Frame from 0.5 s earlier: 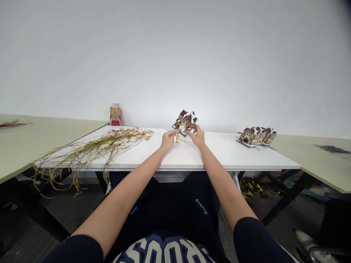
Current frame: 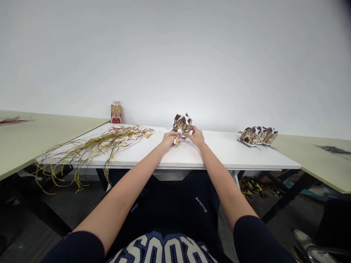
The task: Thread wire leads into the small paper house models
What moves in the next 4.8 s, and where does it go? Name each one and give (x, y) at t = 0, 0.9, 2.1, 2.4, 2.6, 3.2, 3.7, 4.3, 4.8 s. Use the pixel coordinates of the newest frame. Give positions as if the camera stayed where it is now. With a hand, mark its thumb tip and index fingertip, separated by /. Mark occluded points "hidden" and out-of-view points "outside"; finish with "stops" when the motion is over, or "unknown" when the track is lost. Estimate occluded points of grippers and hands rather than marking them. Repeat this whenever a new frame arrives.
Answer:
wire lead with red-and-white striped ornament: (176, 141) (178, 141) (179, 133) (180, 133) (181, 133) (179, 133) (180, 133) (179, 134) (180, 137)
left hand: (181, 135)/(181, 133) (180, 141)/(176, 134) (180, 134)/(178, 132) (181, 134)/(180, 132) (181, 134)/(182, 132) (179, 133)/(171, 123) (181, 135)/(172, 126) (181, 138)/(173, 129) (182, 139)/(172, 130)
right hand: (184, 133)/(188, 126) (186, 133)/(189, 127) (184, 135)/(186, 126) (184, 134)/(186, 126) (184, 134)/(186, 126) (184, 134)/(185, 126) (183, 135)/(184, 127) (183, 137)/(181, 129) (183, 136)/(181, 131)

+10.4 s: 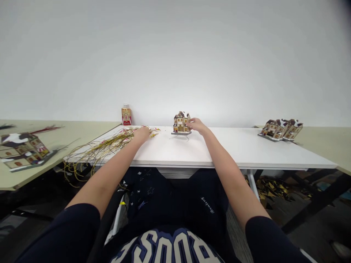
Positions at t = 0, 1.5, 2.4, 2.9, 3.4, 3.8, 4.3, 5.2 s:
small paper house model with brown roof: (182, 123) (181, 129) (180, 127) (179, 130) (179, 131) (172, 129) stops
wire lead with red-and-white striped ornament: hidden (183, 132) (188, 138) (187, 137) (188, 141) stops
right hand: (185, 124)/(187, 123) (186, 122)/(185, 120) (198, 112)/(197, 115) (202, 111)/(200, 118) (192, 117)/(193, 121) (186, 126)/(187, 126) (185, 126)/(186, 127) (180, 133)/(179, 133)

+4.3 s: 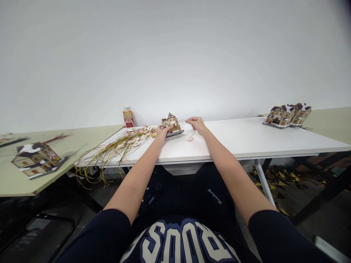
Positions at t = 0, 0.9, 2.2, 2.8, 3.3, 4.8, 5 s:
small paper house model with brown roof: (172, 126) (171, 123) (172, 124) (169, 123) (163, 124) (167, 122) (167, 122)
wire lead with red-and-white striped ornament: (190, 137) (190, 137) (184, 137) (185, 138) (177, 127) (176, 125) (175, 125)
left hand: (173, 125)/(166, 124) (174, 125)/(165, 123) (174, 125)/(166, 124) (172, 122)/(166, 124) (163, 121)/(159, 124) (171, 123)/(161, 122) (171, 123)/(162, 122)
right hand: (185, 122)/(187, 122) (181, 129)/(180, 129) (176, 135)/(176, 130) (176, 129)/(172, 126) (186, 114)/(178, 118) (177, 122)/(181, 127) (177, 123)/(180, 126)

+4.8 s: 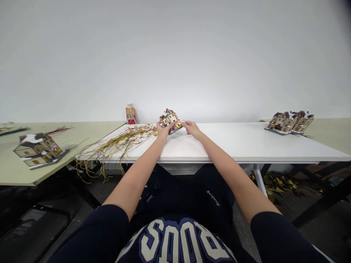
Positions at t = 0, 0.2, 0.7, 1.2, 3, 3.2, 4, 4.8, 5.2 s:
small paper house model with brown roof: (170, 121) (170, 121) (171, 122) (173, 123) (82, 117) (44, 135) (44, 144) (45, 147) (45, 147)
left hand: (174, 122)/(164, 121) (174, 122)/(164, 121) (177, 125)/(167, 121) (179, 128)/(169, 121) (95, 117)/(65, 115) (64, 134)/(19, 135) (68, 154)/(11, 143) (156, 134)/(156, 132) (153, 135)/(155, 130)
right hand: (180, 122)/(183, 126) (180, 123)/(183, 126) (179, 127)/(183, 127) (182, 127)/(183, 127) (182, 134)/(181, 131) stops

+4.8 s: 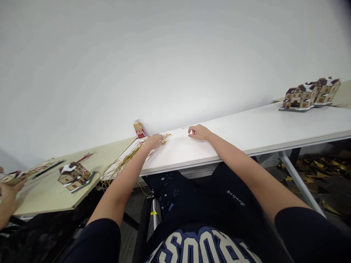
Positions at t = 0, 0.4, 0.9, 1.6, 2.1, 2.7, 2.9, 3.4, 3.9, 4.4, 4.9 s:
wire lead with red-and-white striped ornament: hidden hidden hidden hidden hidden (166, 147) (166, 147) (170, 146) (177, 141) (191, 134) (193, 130)
left hand: (164, 143)/(164, 140) (162, 144)/(162, 139) (159, 133)/(155, 131) (157, 134)/(155, 133) (156, 139)/(155, 133) (156, 138)/(155, 132) (156, 142)/(156, 136) (169, 145)/(170, 144) (174, 139)/(175, 139) (188, 137)/(189, 134) (160, 150)/(161, 148)
right hand: (190, 135)/(189, 135) (190, 135)/(189, 134) (190, 136)/(190, 135) (190, 137)/(190, 136) (191, 137)/(190, 136) (191, 137)/(191, 136) (190, 137)/(191, 136) (191, 137)/(190, 136) (188, 137)/(190, 136) (192, 137)/(190, 133) (194, 131)/(192, 126)

